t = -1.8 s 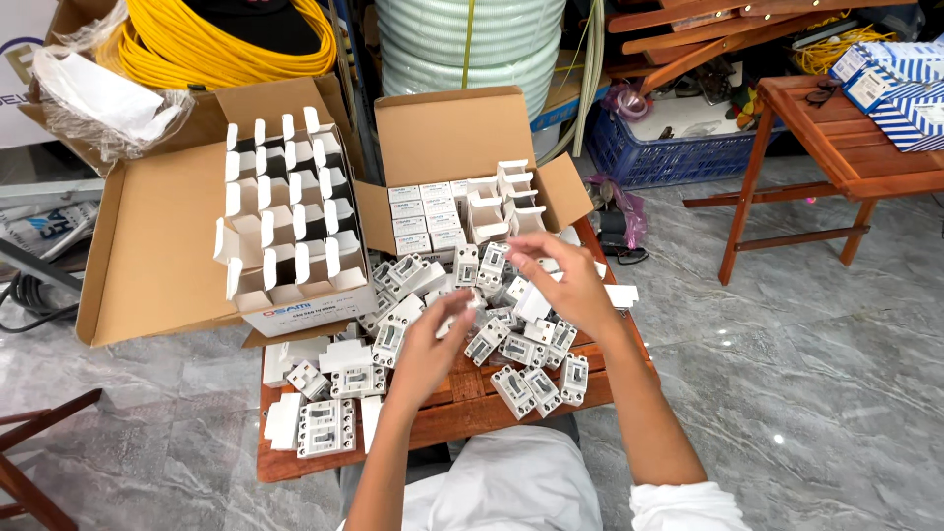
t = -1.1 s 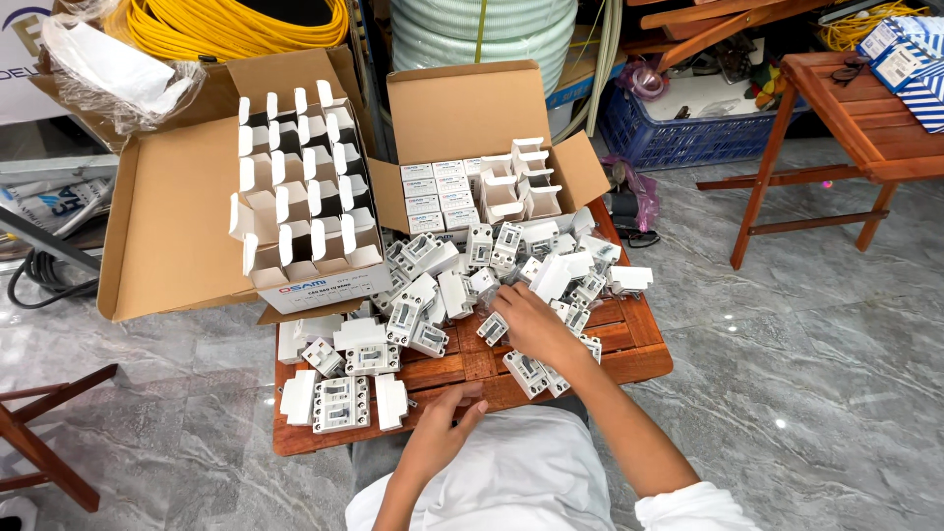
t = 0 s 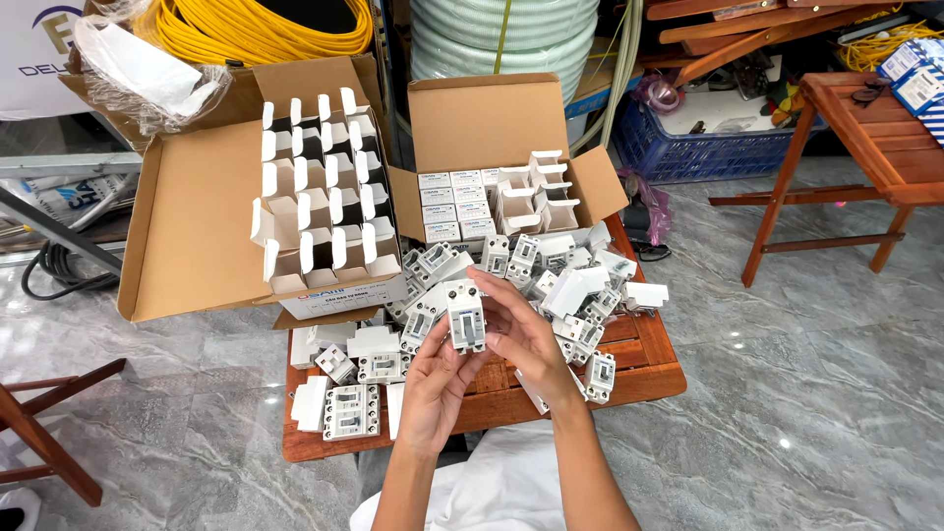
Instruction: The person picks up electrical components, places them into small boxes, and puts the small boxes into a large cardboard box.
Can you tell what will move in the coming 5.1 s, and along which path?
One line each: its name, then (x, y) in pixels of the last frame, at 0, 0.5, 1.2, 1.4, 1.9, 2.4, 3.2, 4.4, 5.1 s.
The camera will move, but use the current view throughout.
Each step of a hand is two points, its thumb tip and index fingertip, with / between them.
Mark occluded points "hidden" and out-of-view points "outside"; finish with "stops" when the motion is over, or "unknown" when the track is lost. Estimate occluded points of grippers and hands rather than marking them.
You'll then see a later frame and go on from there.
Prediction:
white circuit breaker: (466, 317) (467, 323) (473, 324) (478, 330) (479, 342) (474, 335) (467, 332) stops
left hand: (456, 352)/(454, 315) (455, 358)/(454, 318) (460, 361)/(460, 322) (466, 368)/(464, 325) (463, 367)/(467, 333) (460, 367)/(457, 328) (453, 356)/(463, 330) (450, 355)/(455, 324) (453, 356)/(464, 324)
right hand: (485, 335)/(473, 282) (489, 346)/(476, 293) (489, 352)/(483, 288) (477, 362)/(480, 295) (477, 361)/(488, 307) (499, 319)/(474, 293) (492, 331)/(479, 291) (476, 357)/(465, 323) (474, 355)/(470, 351)

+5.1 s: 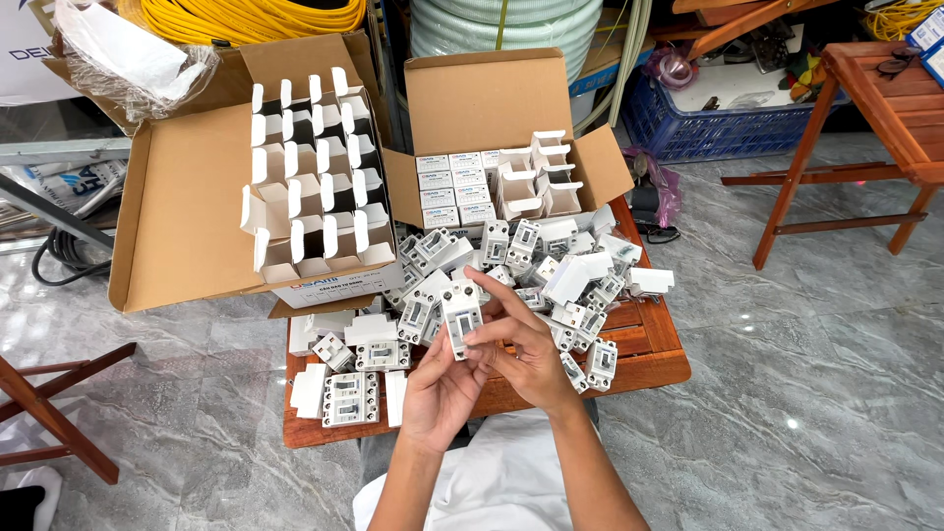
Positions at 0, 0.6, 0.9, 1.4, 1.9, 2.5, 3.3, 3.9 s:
white circuit breaker: (463, 320) (468, 318) (466, 316) (465, 315) (468, 312) (473, 310) (479, 308) (481, 319)
right hand: (470, 348)/(467, 344) (478, 351)/(476, 295) (488, 337)/(483, 289) (494, 329)/(491, 288) (499, 324)/(493, 289) (502, 324)/(494, 288) stops

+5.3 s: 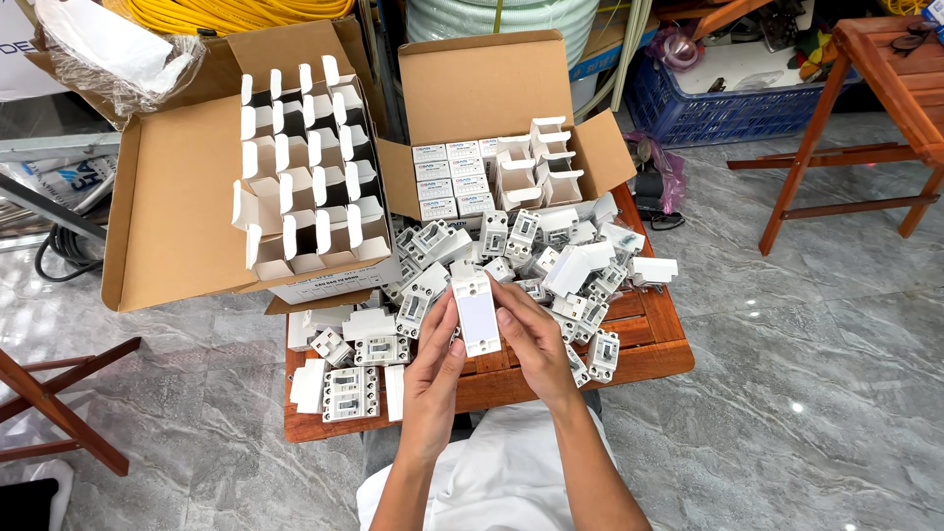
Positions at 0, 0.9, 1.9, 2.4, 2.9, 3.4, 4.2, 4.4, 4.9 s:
left hand: (461, 346)/(459, 301) (481, 352)/(469, 307) (482, 352)/(464, 297) (472, 348)/(457, 296) (464, 345)/(454, 301) stops
right hand: (499, 313)/(483, 279) (502, 314)/(473, 307) (513, 302)/(497, 273) (508, 313)/(495, 275) (503, 319)/(489, 279) (495, 316)/(476, 292) (511, 302)/(475, 301) (511, 300)/(473, 305) (507, 302)/(468, 298)

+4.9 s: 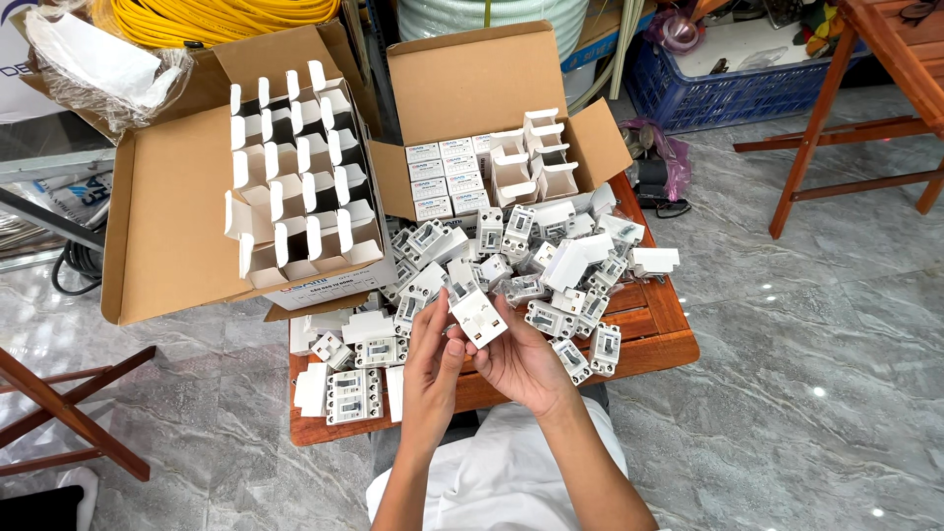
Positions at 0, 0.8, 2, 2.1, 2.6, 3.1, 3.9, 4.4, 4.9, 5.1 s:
white circuit breaker: (476, 317) (479, 318) (489, 334) (490, 335) (488, 332) (488, 313) (576, 299) (598, 296) (586, 305) (565, 320)
small white cardboard box: (509, 161) (509, 161) (509, 161) (509, 161) (509, 161) (509, 161) (509, 168) (503, 148) (464, 153) (438, 234)
left hand: (454, 340)/(443, 291) (453, 342)/(446, 295) (483, 360)/(479, 317) (483, 359)/(479, 317) (484, 355)/(477, 318) (489, 340)/(474, 299) (526, 150)/(503, 152) (523, 129)/(494, 162) (451, 177)/(441, 152) (437, 243)/(418, 220)
right hand: (501, 301)/(462, 299) (501, 302)/(468, 297) (503, 307)/(484, 289) (504, 306)/(482, 289) (499, 305)/(478, 294) (509, 311)/(481, 285) (579, 296)/(583, 270) (606, 296)/(606, 270) (598, 307)/(595, 275) (579, 326)/(570, 288)

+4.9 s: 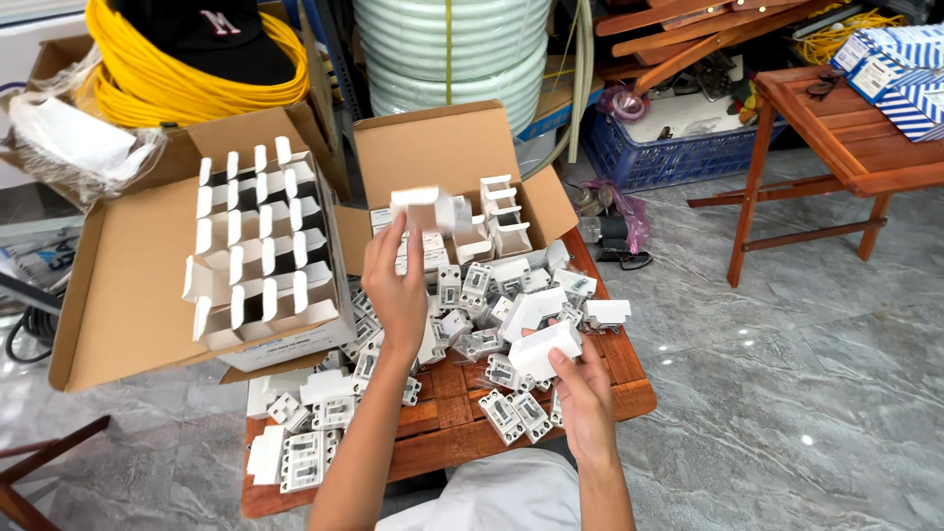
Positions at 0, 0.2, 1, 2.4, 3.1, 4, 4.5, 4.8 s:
white circuit breaker: (544, 351) (524, 367) (454, 392) (447, 405) stops
small white cardboard box: (425, 214) (401, 288) (446, 414) (446, 408) (448, 413) stops
small clear bag of screws: hidden hidden hidden hidden hidden (591, 298) (602, 296) (571, 307)
left hand: (414, 236)/(404, 213) (401, 296)/(383, 275) (463, 431)/(434, 390) (448, 429)/(444, 390) (467, 428)/(430, 385) stops
right hand: (554, 353)/(552, 323) (536, 372)/(529, 335) (445, 402)/(463, 375) (442, 425)/(457, 422) (566, 349)/(563, 340) (603, 309)/(576, 287) (595, 287)/(585, 280) (575, 295)/(567, 290)

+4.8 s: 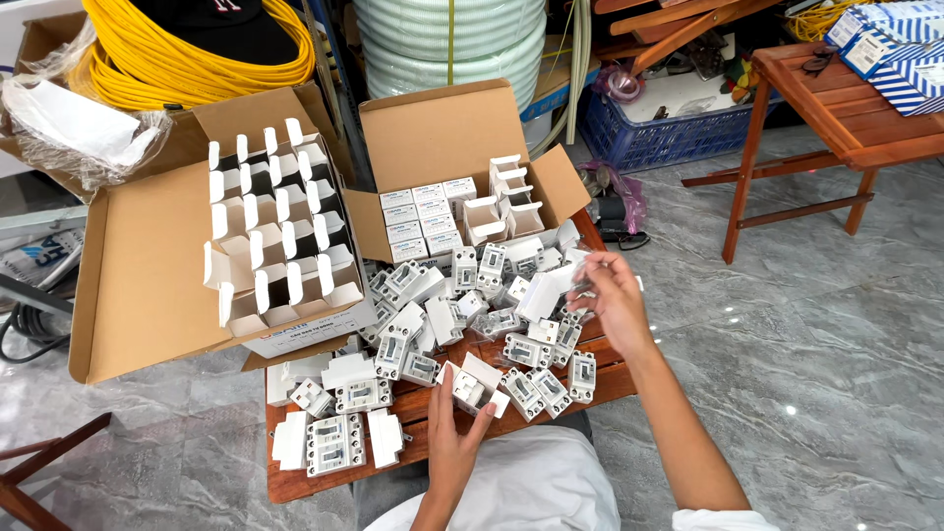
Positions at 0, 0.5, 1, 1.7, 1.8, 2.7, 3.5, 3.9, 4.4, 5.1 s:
small white cardboard box: (472, 389) (472, 390) (470, 388) (472, 385) (472, 384) (466, 392) (469, 390) (469, 388) (495, 161) (463, 187)
small clear bag of screws: (586, 280) (471, 386) hidden hidden hidden hidden hidden hidden hidden hidden
left hand: (487, 405)/(448, 364) (491, 406)/(448, 363) (490, 410)/(448, 365) (484, 404)/(449, 369) (483, 403)/(428, 367) (475, 408)/(451, 373) (468, 416)/(453, 373) (468, 412)/(454, 375) (472, 242)/(440, 217) (487, 224)/(438, 210)
right hand: (589, 269)/(582, 264) (478, 391)/(470, 386) (503, 402)/(498, 406) (501, 398)/(498, 367) (504, 398)/(510, 358) (474, 399)/(468, 389) (467, 402)/(450, 385) (466, 403)/(450, 383) (489, 176)/(493, 132) (462, 200)/(449, 178)

